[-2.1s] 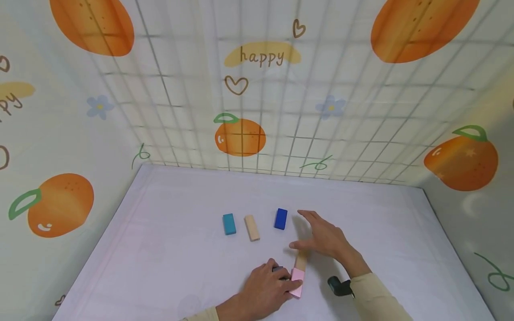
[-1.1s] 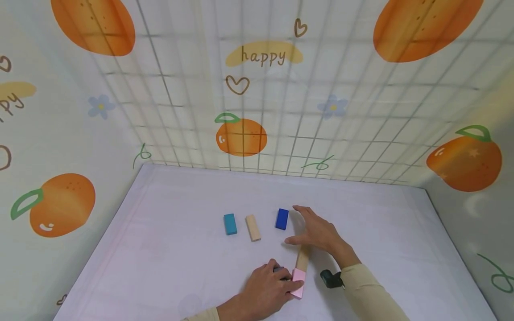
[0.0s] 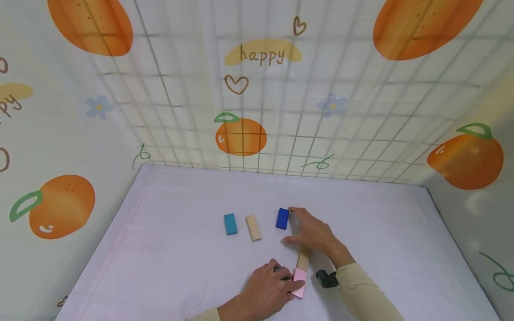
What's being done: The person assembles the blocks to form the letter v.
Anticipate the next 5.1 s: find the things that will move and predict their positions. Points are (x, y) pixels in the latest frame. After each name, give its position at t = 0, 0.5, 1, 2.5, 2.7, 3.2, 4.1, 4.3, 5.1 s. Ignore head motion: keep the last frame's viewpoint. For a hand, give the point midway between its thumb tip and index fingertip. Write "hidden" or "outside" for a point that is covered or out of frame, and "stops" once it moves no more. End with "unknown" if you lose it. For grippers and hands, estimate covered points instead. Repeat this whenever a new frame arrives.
dark blue block: (283, 218) (283, 218) (283, 218) (283, 219) (284, 218) (287, 215) (298, 216) (301, 217) (308, 225)
right hand: (301, 221) (300, 220) (298, 218) (298, 217) (299, 216) (302, 213) (311, 214) (315, 215) (322, 224)

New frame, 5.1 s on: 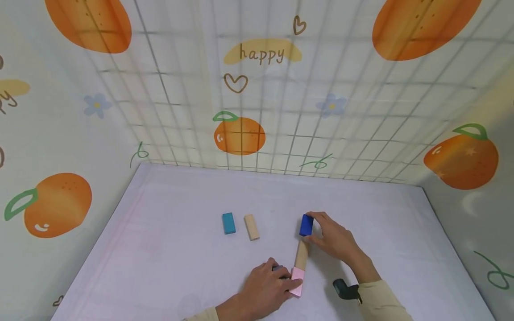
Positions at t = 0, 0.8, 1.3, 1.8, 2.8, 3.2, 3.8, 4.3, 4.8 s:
left hand: (313, 283) (313, 284) (313, 283) (313, 283) (312, 280) (306, 275) (297, 269) (290, 262) (285, 253)
right hand: (320, 223) (321, 228) (319, 229) (319, 229) (321, 227) (321, 232) (317, 238) (312, 247) (308, 252)

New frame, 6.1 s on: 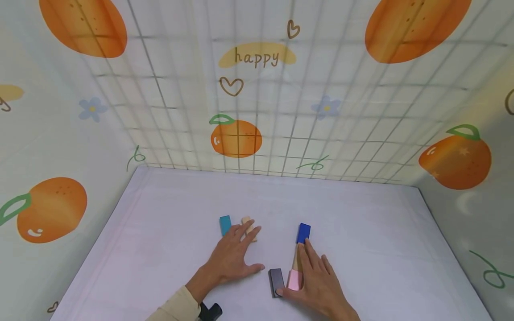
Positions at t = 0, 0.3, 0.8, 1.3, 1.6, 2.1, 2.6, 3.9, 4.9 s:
plain light wooden block: (248, 227) (248, 227) (248, 227) (248, 227) (248, 227) (250, 229) (250, 229) (262, 235) (270, 247)
left hand: (278, 242) (276, 239) (273, 232) (269, 228) (268, 226) (268, 226) (269, 225) (280, 230) (289, 243)

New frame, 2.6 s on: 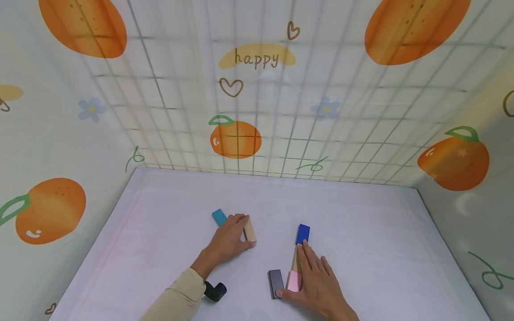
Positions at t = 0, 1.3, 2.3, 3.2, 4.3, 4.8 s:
plain light wooden block: (250, 230) (262, 236) (270, 248) (272, 256) stops
left hand: (268, 226) (279, 231) (288, 244) (290, 250) (290, 249) (286, 241)

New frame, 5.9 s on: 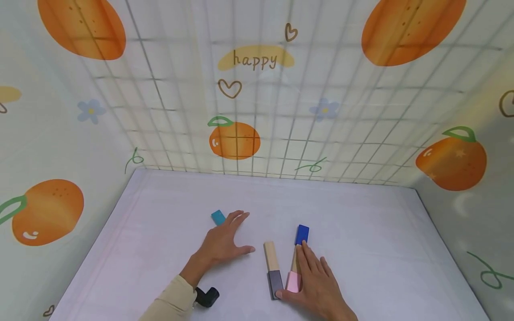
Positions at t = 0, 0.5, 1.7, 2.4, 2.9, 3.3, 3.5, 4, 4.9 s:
teal block: (218, 218) (218, 218) (218, 218) (218, 218) (221, 219) (222, 219) (225, 219) (232, 218) (245, 217)
left hand: (268, 227) (259, 222) (245, 216) (241, 215) (241, 214) (243, 214) (245, 214) (252, 214) (265, 213)

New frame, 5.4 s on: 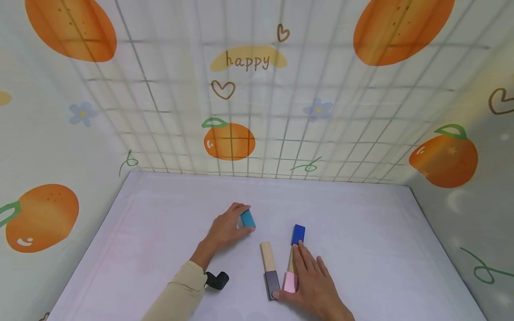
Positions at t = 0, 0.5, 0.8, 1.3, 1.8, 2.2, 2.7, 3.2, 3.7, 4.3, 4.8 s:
teal block: (248, 219) (253, 221) (255, 222) (259, 225) (262, 229) stops
left hand: (269, 215) (273, 216) (275, 217) (279, 220) (283, 224) (284, 226) (283, 227) (276, 225) stops

